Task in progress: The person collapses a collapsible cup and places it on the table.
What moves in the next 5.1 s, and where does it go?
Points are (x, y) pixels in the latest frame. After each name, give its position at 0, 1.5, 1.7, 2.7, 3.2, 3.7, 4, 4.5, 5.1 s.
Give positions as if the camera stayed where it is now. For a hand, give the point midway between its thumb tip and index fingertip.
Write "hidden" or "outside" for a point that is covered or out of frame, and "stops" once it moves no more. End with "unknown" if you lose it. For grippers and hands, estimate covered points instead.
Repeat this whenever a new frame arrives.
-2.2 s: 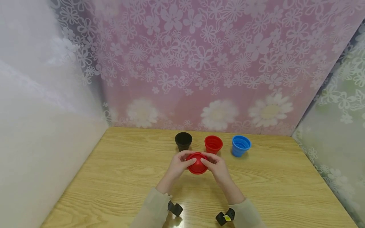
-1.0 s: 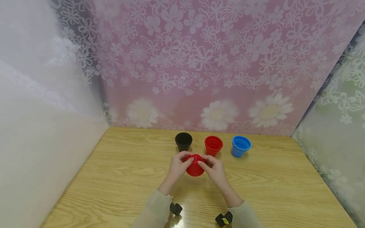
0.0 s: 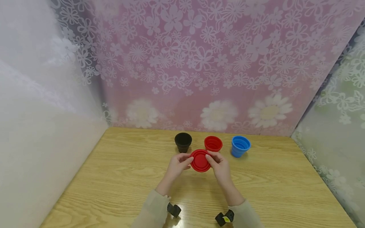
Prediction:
red collapsible cup: (200, 161) (199, 156) (199, 155) (199, 155) (198, 156) (197, 156) (192, 157) (176, 156) (162, 152)
left hand: (197, 156) (194, 153) (194, 153) (193, 152) (192, 153) (191, 152) (187, 153) (171, 153) (158, 150)
right hand: (209, 153) (212, 154) (211, 154) (213, 154) (212, 154) (210, 153) (206, 155) (189, 154) (173, 150)

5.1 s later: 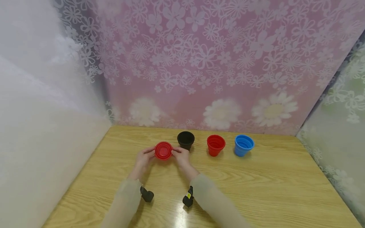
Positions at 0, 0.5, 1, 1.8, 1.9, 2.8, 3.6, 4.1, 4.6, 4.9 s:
black collapsible cup: (186, 140) (186, 140) (186, 140) (186, 140) (186, 140) (186, 140) (186, 140) (185, 141) (186, 147) (188, 150)
left hand: (160, 148) (157, 145) (157, 144) (157, 146) (156, 145) (173, 147) (181, 141) (184, 141) (183, 148) (184, 151)
right hand: (176, 149) (171, 146) (171, 147) (170, 148) (170, 148) (192, 153) (197, 141) (195, 142) (197, 148) (201, 152)

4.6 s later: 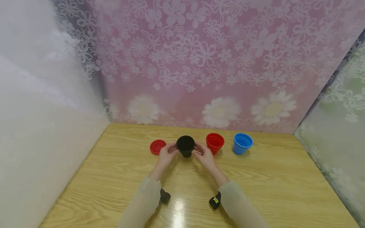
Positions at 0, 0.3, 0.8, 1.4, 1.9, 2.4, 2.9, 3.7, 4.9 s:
black collapsible cup: (185, 146) (188, 149) (191, 154) (192, 158) (193, 163) (194, 160) (196, 159) (195, 164) (195, 160)
left hand: (182, 146) (183, 150) (185, 151) (187, 151) (188, 154) (189, 155) (193, 153) stops
right hand: (196, 147) (200, 150) (205, 153) (205, 153) (206, 153) (206, 153) (207, 151) (204, 155) (206, 155)

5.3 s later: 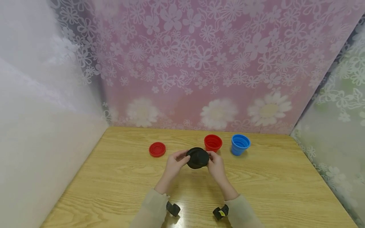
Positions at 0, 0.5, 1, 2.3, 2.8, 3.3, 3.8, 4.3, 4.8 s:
black collapsible cup: (197, 158) (192, 154) (196, 153) (192, 151) (195, 154) (194, 151) (195, 154) (195, 156) (195, 160)
left hand: (193, 153) (190, 150) (193, 150) (187, 148) (189, 152) (189, 147) (190, 150) (191, 151) (195, 150)

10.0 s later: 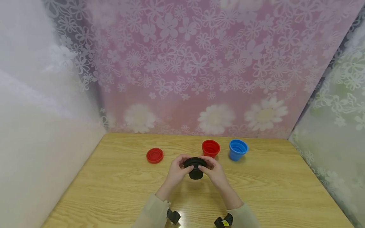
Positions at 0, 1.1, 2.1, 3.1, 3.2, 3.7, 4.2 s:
black collapsible cup: (196, 168) (196, 166) (194, 163) (194, 160) (193, 159) stops
left hand: (196, 162) (195, 160) (192, 156) (193, 156) (192, 154) (190, 152) (189, 152)

